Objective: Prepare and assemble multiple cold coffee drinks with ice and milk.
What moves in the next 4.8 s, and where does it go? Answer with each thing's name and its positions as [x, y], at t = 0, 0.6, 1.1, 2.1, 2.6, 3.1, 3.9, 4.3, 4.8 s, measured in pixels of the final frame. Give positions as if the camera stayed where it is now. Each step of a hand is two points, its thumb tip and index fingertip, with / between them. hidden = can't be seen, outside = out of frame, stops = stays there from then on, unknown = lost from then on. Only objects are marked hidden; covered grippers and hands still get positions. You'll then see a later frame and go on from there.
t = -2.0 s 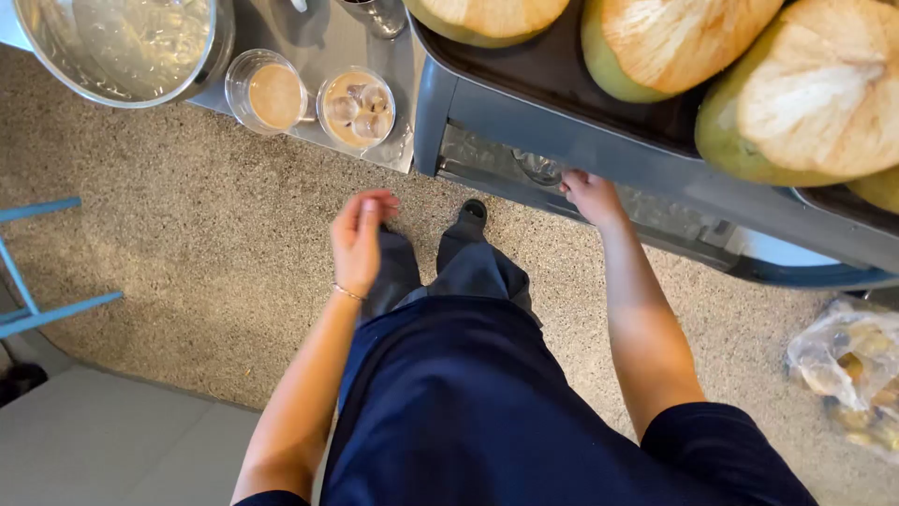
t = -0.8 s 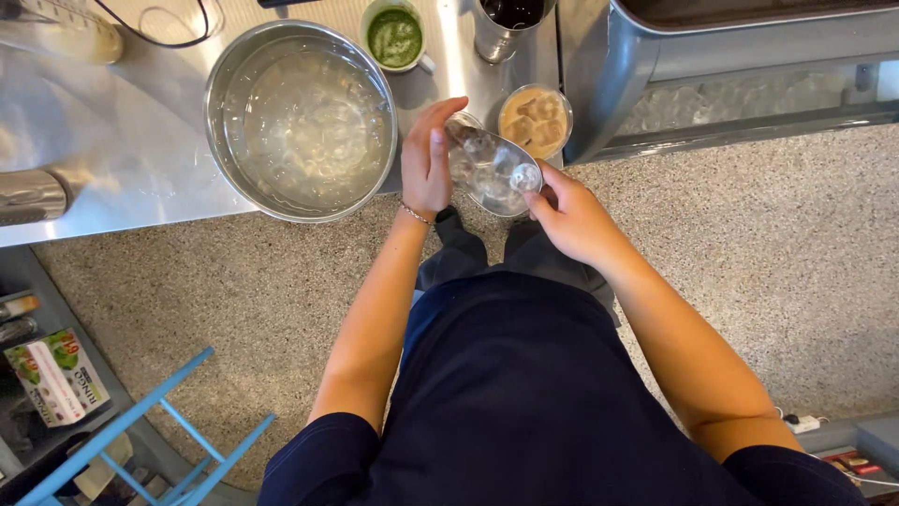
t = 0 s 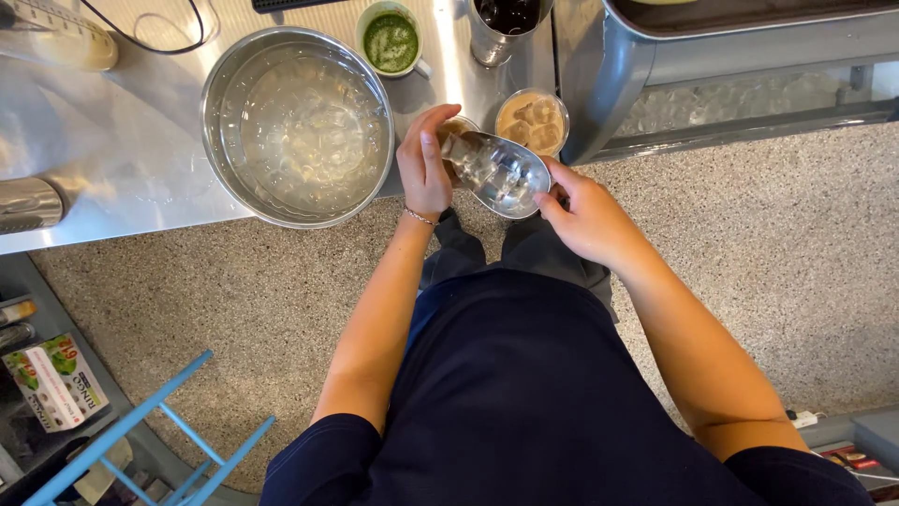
metal ice scoop: [501, 173] [521, 176] [529, 174] [725, 132] hidden hidden hidden hidden hidden
clear plastic cup of milk coffee: [455, 143] [455, 143] [455, 143] [455, 143] [455, 143] [455, 143] [454, 149] [526, 215] [827, 331]
clear plastic cup of milk coffee: [531, 122] [531, 122] [531, 122] [531, 122] [531, 122] [531, 122] [535, 126] [639, 204] [897, 397]
gray ice machine door: hidden hidden hidden hidden hidden [795, 100] [748, 114] stops
left hand: [425, 127]/[453, 109] [420, 139]/[446, 107] [418, 149]/[442, 112] [472, 223]/[491, 185] [528, 218]/[515, 211] [475, 186]/[412, 162] [482, 169]/[427, 119] [537, 248]/[508, 170] [785, 359]/[828, 289]
right hand: [536, 199]/[527, 158] [556, 203]/[546, 167] [562, 202]/[560, 157] [738, 178]/[741, 147] [793, 92]/[765, 62] [711, 155]/[676, 142] [513, 155]/[562, 95] [597, 228]/[695, 183] [848, 394]/outside

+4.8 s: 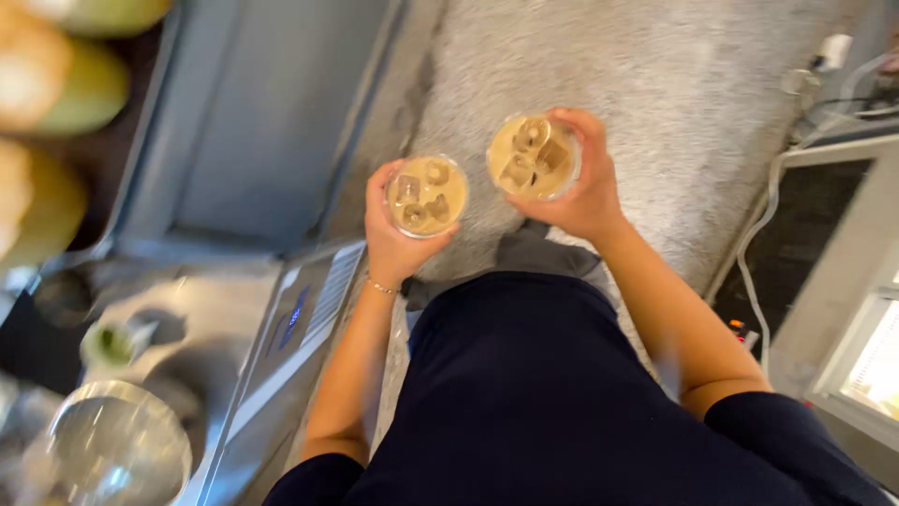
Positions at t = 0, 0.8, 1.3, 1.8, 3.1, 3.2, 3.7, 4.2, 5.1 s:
clear plastic cup of milk coffee: [426, 195] outside outside outside outside stops
clear plastic cup of milk coffee: [534, 157] outside outside outside outside stops
left hand: [456, 229]/[400, 167] outside outside outside outside outside outside outside outside
right hand: [512, 196]/[561, 114] outside outside outside outside outside outside outside outside

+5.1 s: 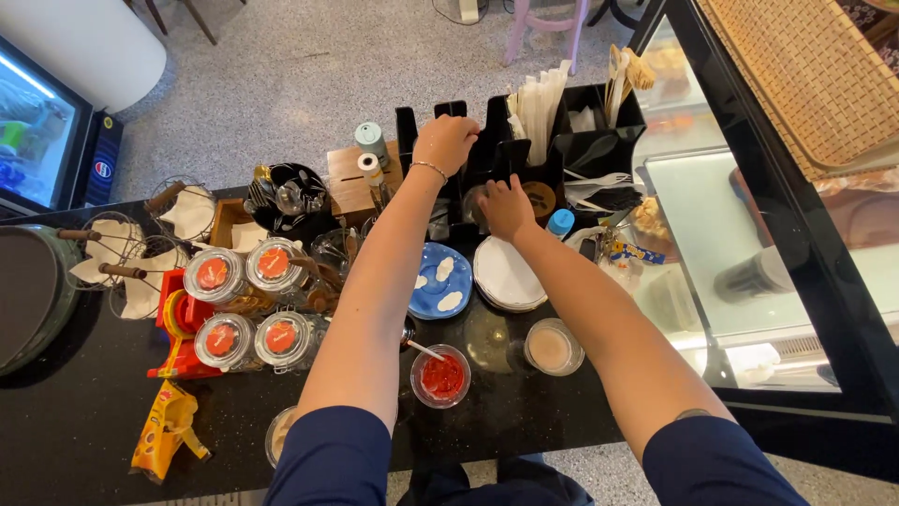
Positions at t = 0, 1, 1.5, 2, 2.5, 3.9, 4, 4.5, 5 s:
clear plastic cup lid: hidden hidden hidden hidden [510, 171] [411, 183] [409, 186] [271, 397] outside
clear plastic cup lid: hidden hidden hidden hidden hidden hidden [480, 196] [489, 335] [502, 412]
left hand: [475, 136]/[475, 131] [479, 186]/[472, 178] [479, 194]/[473, 190] [478, 191]/[474, 190] [503, 188]/[477, 162] [403, 178]/[400, 181] [396, 181]/[395, 177] [221, 370]/[242, 366] outside
right hand: [491, 214]/[486, 197] [488, 232]/[486, 190] [487, 225]/[487, 204] [489, 201]/[491, 194] [510, 166]/[505, 169] [486, 213]/[487, 209] [486, 201]/[495, 194] [532, 346]/[522, 335] [527, 423]/[522, 416]

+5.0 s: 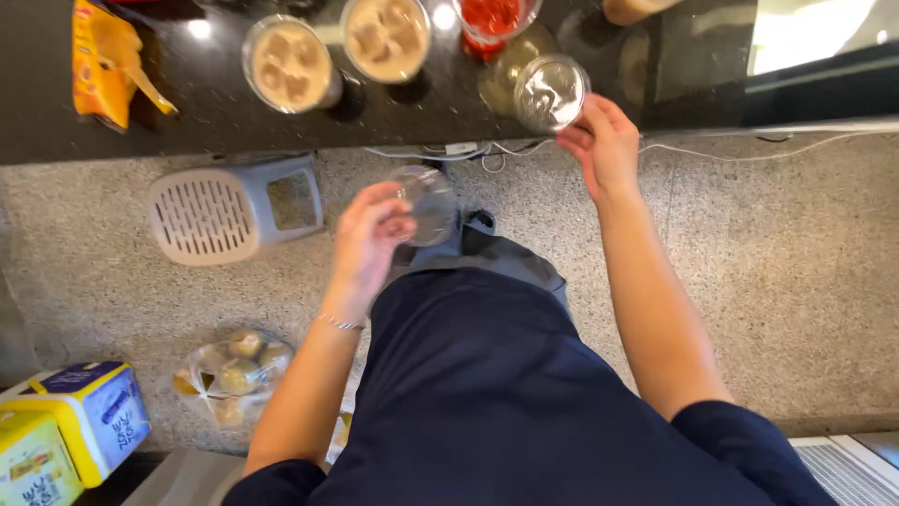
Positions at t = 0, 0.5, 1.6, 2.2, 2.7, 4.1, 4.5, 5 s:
clear plastic cup of milk coffee: [291, 65] [291, 65] [293, 73] [253, 80] [250, 87] [262, 82] stops
clear plastic cup lid: [421, 205] [475, 208] [288, 95] [236, 70] [254, 82] [265, 80] stops
clear plastic cup lid: [551, 93] [585, 83] stops
left hand: [387, 205]/[395, 189] [451, 209]/[443, 181] [315, 108]/[279, 31] [223, 83]/[227, 55] [236, 57]/[250, 59] [250, 78]/[259, 85] [251, 85]/[260, 92] [254, 88]/[267, 95]
right hand: [587, 101]/[578, 96] [595, 138]/[621, 109] [258, 125]/[259, 41] [214, 101]/[202, 18] [208, 100]/[202, 31] [215, 103]/[200, 35] [223, 110]/[204, 37] [216, 113]/[198, 40]

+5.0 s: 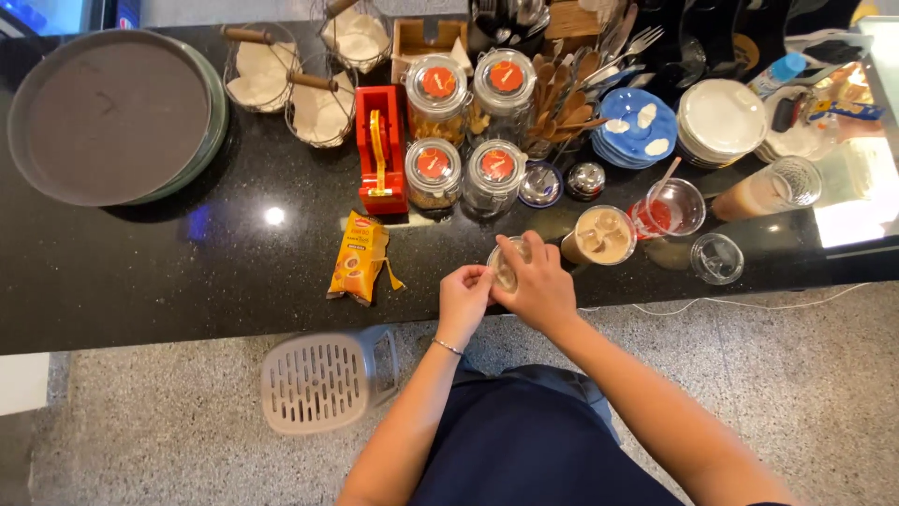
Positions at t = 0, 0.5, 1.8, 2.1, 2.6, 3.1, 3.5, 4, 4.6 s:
clear plastic cup lid: [716, 259] [716, 259] [716, 259] [716, 259] [716, 259] [716, 259] [719, 250] [750, 277] [669, 264]
left hand: [491, 267]/[493, 271] [489, 273]/[492, 278] [489, 281]/[490, 286] [490, 284]/[491, 287] [488, 276]/[489, 278] [479, 311]/[497, 326] [576, 297]/[577, 300] [591, 260]/[589, 266] [580, 253]/[568, 239]
right hand: [492, 286]/[499, 239] [494, 287]/[503, 239] [494, 293]/[502, 238] [495, 292]/[504, 237] [494, 290]/[506, 230] [703, 277]/[730, 260] [692, 258]/[735, 229] [737, 304]/[759, 249] [655, 292]/[672, 229]

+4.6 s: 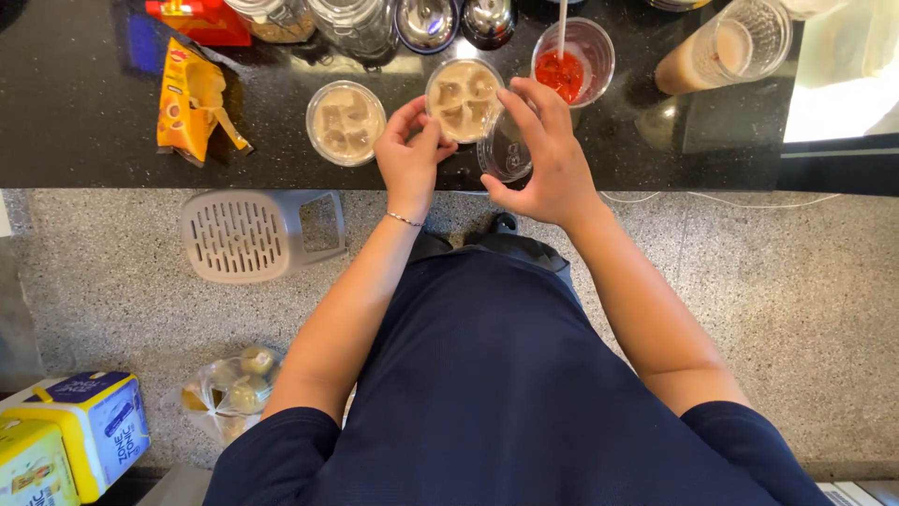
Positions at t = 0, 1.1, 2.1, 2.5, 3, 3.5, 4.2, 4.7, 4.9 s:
clear plastic cup of milk coffee: [465, 100] [473, 136] [471, 135] [471, 133] [467, 135] [466, 131] [485, 123] stops
clear plastic cup lid: [511, 143] [475, 133] [473, 132] [473, 131] [470, 132] [468, 129] [487, 122] stops
left hand: [435, 120]/[429, 98] [444, 117]/[450, 118] [443, 147]/[449, 149] [447, 155]/[451, 156] [467, 179]/[468, 180] [461, 172]/[463, 173] [452, 213]/[475, 234] [667, 324]/[697, 352] [853, 464]/[852, 480]
right hand: [488, 179]/[503, 94] [448, 171]/[448, 106] [454, 169]/[441, 108] [452, 170]/[441, 108] [440, 172]/[442, 108] [450, 168]/[442, 102] [561, 222]/[580, 187] [733, 432]/[723, 409] outside

